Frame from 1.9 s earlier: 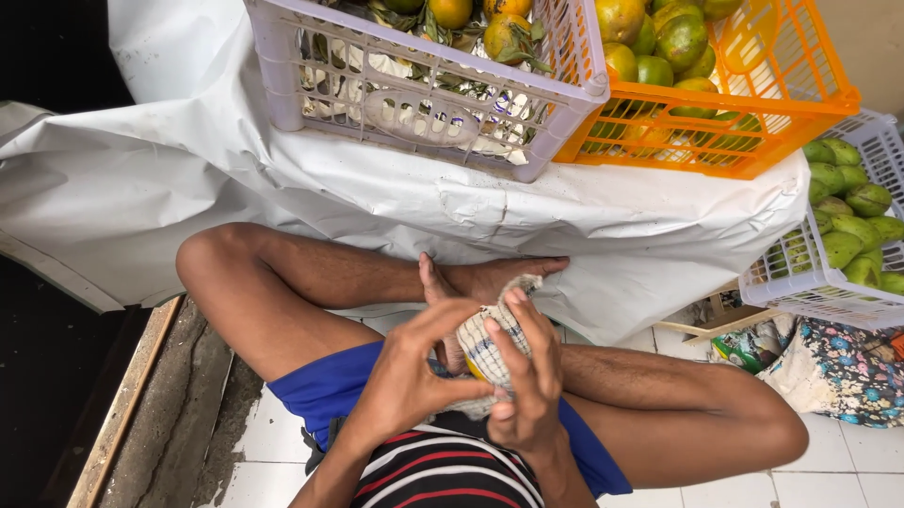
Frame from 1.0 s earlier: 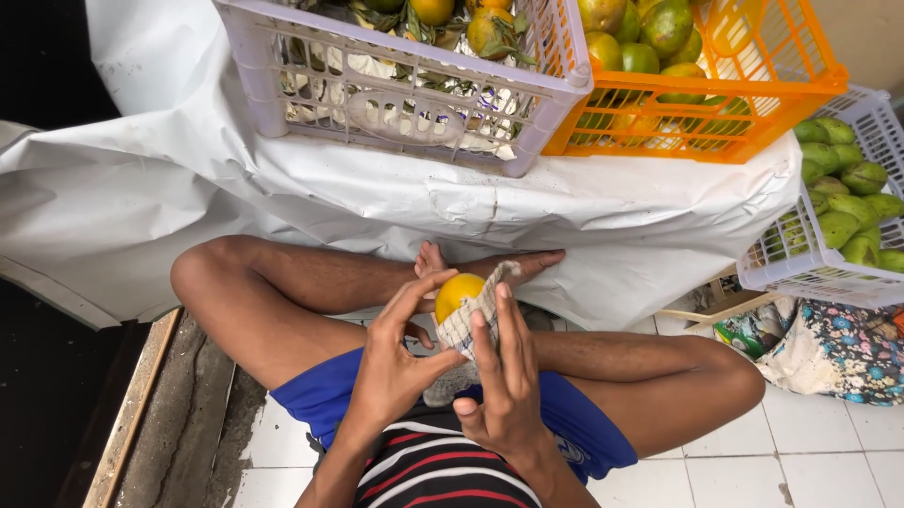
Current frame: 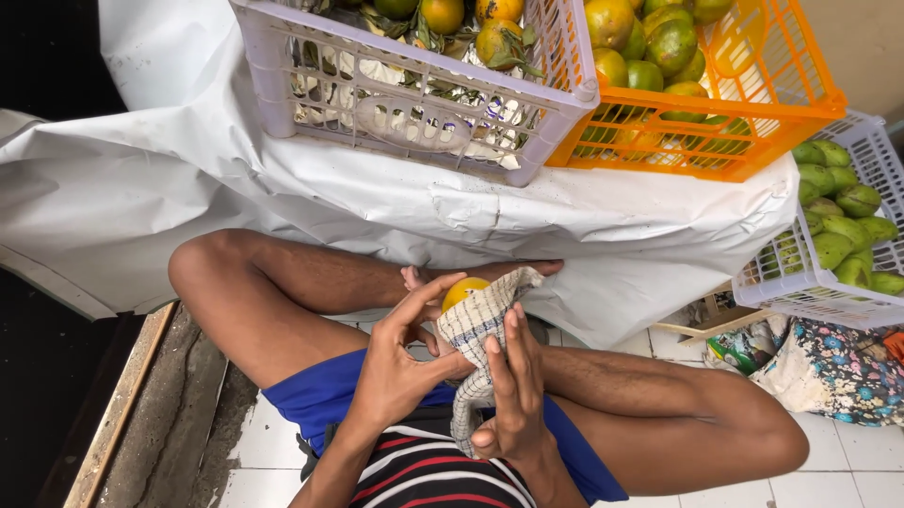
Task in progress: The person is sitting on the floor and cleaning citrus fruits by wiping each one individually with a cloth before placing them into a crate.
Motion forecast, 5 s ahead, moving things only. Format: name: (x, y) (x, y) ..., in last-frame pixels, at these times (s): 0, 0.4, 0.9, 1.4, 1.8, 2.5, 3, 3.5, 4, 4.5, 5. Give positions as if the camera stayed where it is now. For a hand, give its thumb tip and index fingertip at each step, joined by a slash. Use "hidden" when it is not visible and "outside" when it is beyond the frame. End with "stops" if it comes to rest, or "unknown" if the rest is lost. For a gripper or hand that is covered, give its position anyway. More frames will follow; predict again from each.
yellow-orange citrus fruit: (468, 302) (481, 336) (507, 393) (510, 357) (505, 389) (494, 389) (493, 387) (475, 379) (504, 342) (501, 362) (511, 359)
checkered cloth: (480, 336) (495, 350) (487, 360) (528, 445) (531, 379) (511, 392) (515, 354) (473, 357) (487, 397) (492, 435) (500, 429)
left hand: (470, 367)/(460, 277) (490, 387)/(479, 293) (496, 425)/(501, 356) (508, 407)/(509, 318) (496, 438)/(509, 349) (488, 437)/(497, 349) (488, 435)/(492, 354) (474, 414)/(457, 377) (499, 390)/(498, 302) (492, 418)/(498, 320) (505, 419)/(507, 315)
right hand: (487, 433)/(487, 339) (533, 414)/(527, 310) (505, 389)/(500, 364) (550, 461)/(548, 447) (571, 337)/(612, 355) (538, 368)/(487, 325) (553, 381)/(503, 330) (509, 385)/(480, 342) (546, 381)/(547, 362) (528, 392)/(529, 334) (558, 366)/(530, 306)

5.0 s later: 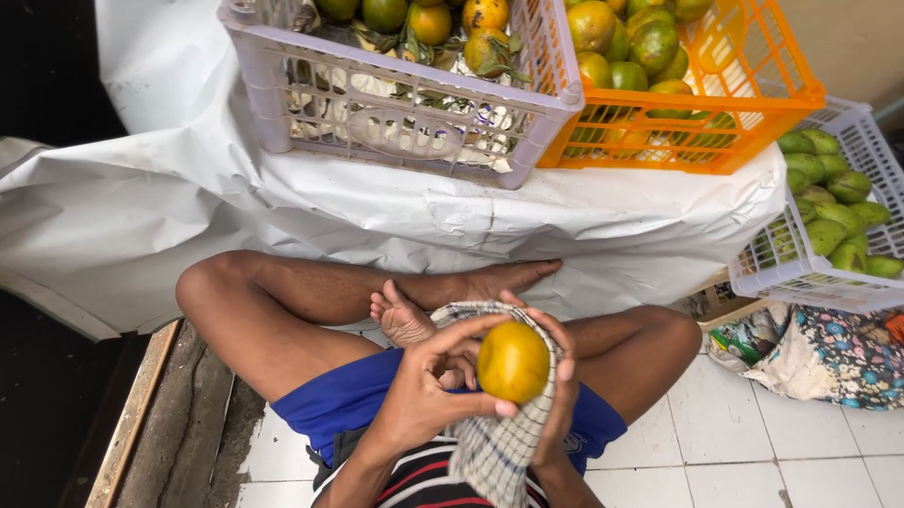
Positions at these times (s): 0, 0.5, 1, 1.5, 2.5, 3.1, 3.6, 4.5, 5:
yellow-orange citrus fruit: (513, 361) (517, 384) (525, 376) (496, 358) (496, 347) (507, 358) (493, 336) (513, 377) (488, 374)
checkered cloth: (504, 430) (511, 433) (543, 355) (517, 317) (519, 346) (533, 352) (489, 385) (532, 371) (514, 357)
left hand: (510, 420)/(507, 319) (497, 433)/(511, 345) (517, 428)/(520, 336) (509, 403)/(498, 322) (500, 401)/(501, 313) (508, 402)/(507, 327) (489, 369)/(496, 315) (519, 427)/(508, 341) (502, 406)/(501, 341)
right hand: (559, 366)/(529, 309) (571, 361)/(523, 317) (572, 359)/(536, 316) (527, 358)/(507, 323) (514, 385)/(509, 351) (537, 384)/(530, 343) (524, 368)/(529, 319) (553, 365)/(556, 305) (497, 364)/(505, 331)

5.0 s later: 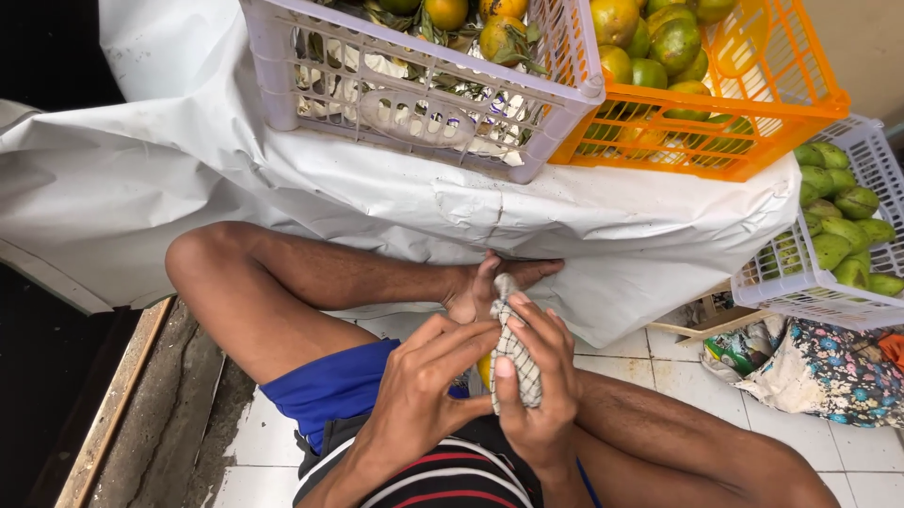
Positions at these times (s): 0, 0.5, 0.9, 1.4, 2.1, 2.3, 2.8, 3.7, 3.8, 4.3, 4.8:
yellow-orange citrus fruit: (489, 370) (501, 362) (501, 342) (493, 331) (497, 346) (504, 368) (505, 380) (496, 342) (508, 371) (499, 354) (508, 336)
checkered cloth: (516, 353) (533, 345) (499, 411) (487, 415) (524, 341) (519, 352) (520, 354) (523, 349) (526, 350) (523, 345) (544, 352)
left hand: (501, 402)/(504, 336) (503, 407)/(513, 334) (501, 401)/(490, 302) (502, 386)/(478, 293) (508, 398)/(503, 309) (503, 415)/(502, 335) (502, 427)/(510, 347) (503, 397)/(507, 309) (506, 416)/(515, 341) (506, 402)/(512, 314) (509, 392)/(507, 292)
right hand: (498, 359)/(508, 326) (506, 380)/(502, 358) (529, 381)/(538, 339) (521, 386)/(531, 342) (516, 390)/(516, 354) (541, 357)/(501, 309) (533, 379)/(506, 343) (521, 385)/(521, 343) (543, 386)/(519, 340) (532, 387)/(535, 336) (527, 393)/(553, 371)

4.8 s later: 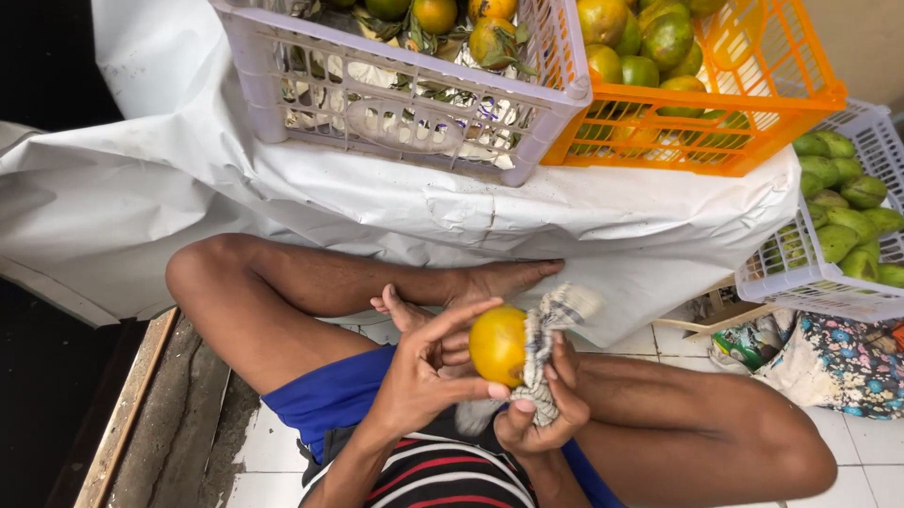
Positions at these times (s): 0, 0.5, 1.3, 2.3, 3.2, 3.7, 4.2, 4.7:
yellow-orange citrus fruit: (500, 344) (490, 338) (494, 381) (495, 381) (490, 340) (489, 338) (488, 335) (510, 337)
checkered cloth: (537, 360) (508, 359) (524, 359) (500, 347) (488, 399) (502, 340) (565, 326) (566, 318)
left hand: (502, 401)/(498, 300) (495, 388)/(490, 303) (490, 437)/(497, 341) (494, 406)/(504, 332) (488, 385)/(493, 304) (494, 380)/(497, 304) (488, 374)/(486, 297) (501, 362)/(506, 311)
right hand: (520, 401)/(547, 379) (505, 385)/(522, 331) (549, 384)/(501, 317) (538, 400)/(527, 340) (529, 390)/(519, 320) (523, 369)/(538, 366) (596, 322)/(655, 276) (553, 380)/(591, 352)

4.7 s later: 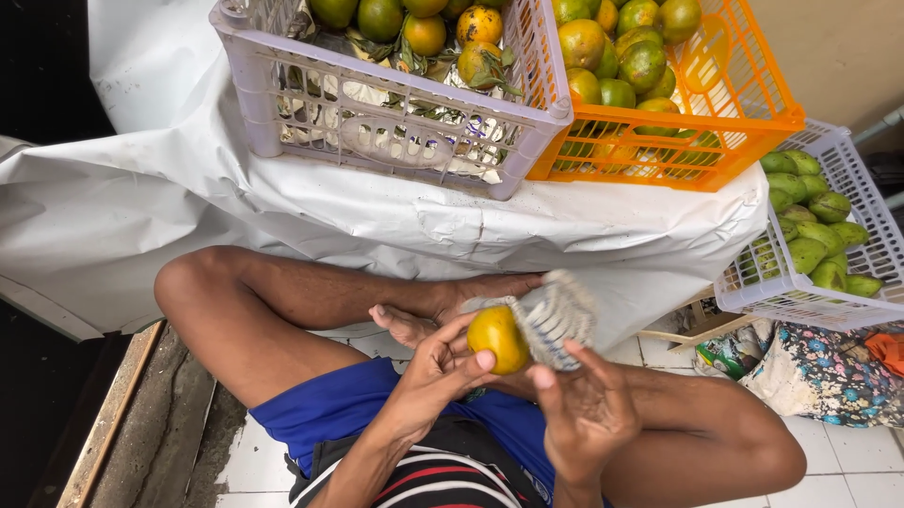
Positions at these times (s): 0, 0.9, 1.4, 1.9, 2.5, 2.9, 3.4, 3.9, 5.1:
yellow-orange citrus fruit: (499, 339) (485, 358) (489, 379) (457, 347) (474, 342) (477, 348) (482, 366) (475, 352) (478, 350)
checkered cloth: (551, 319) (520, 340) (498, 331) (489, 336) (504, 348) (506, 322) (490, 324) (498, 329) (500, 334)
left hand: (490, 362)/(495, 315) (481, 403)/(487, 314) (486, 435)/(485, 342) (474, 399)/(462, 320) (482, 395)/(471, 304) (483, 397)/(471, 311) (477, 419)/(475, 326) (486, 401)/(469, 323) (489, 400)/(479, 313)
right hand: (541, 379)/(576, 351) (529, 364)/(518, 327) (544, 368)/(501, 324) (460, 383)/(447, 351) (496, 386)/(492, 341) (529, 360)/(516, 308) (525, 353)/(494, 312) (502, 367)/(485, 326) (507, 392)/(490, 332)

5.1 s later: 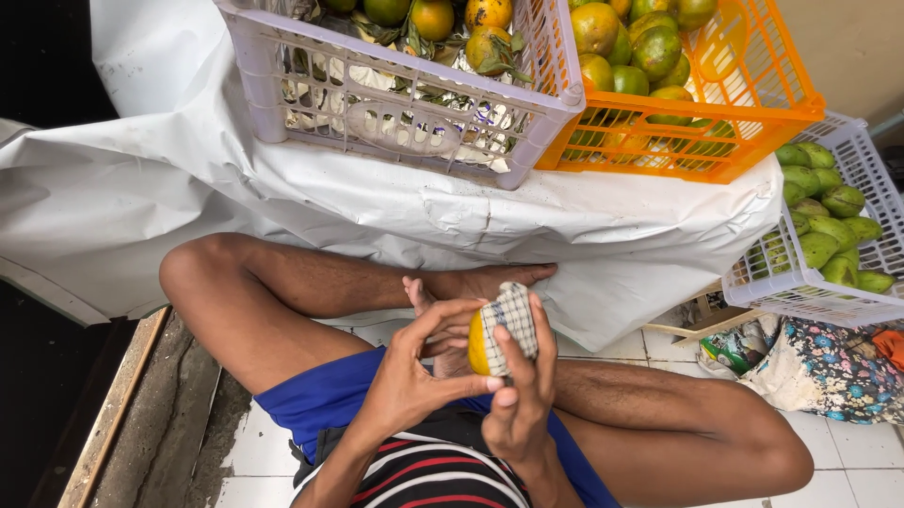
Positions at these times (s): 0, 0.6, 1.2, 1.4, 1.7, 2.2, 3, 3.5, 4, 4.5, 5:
yellow-orange citrus fruit: (486, 343) (483, 343) (500, 356) (498, 340) (498, 356) (493, 351) (480, 308) (480, 306) (497, 256) (548, 188) (706, 25)
checkered cloth: (508, 327) (510, 330) (517, 316) (507, 350) (474, 385) (473, 399) (483, 379) (498, 360) (562, 303) (604, 221) (765, 77)
left hand: (496, 395)/(487, 305) (496, 394)/(487, 304) (503, 407)/(495, 317) (503, 396)/(494, 305) (493, 420)/(503, 318) (486, 407)/(495, 317) (484, 366)/(479, 272) (485, 369)/(478, 266) (507, 317)/(499, 207) (544, 251)/(556, 136) (530, 26)/outside
right hand: (515, 387)/(498, 326) (515, 390)/(502, 332) (542, 369)/(518, 314) (554, 357)/(529, 301) (554, 333)/(505, 319) (532, 320)/(488, 319) (537, 319)/(491, 302) (522, 319)/(497, 290) (586, 267)/(575, 232) (539, 266)/(562, 125) (662, 90)/outside

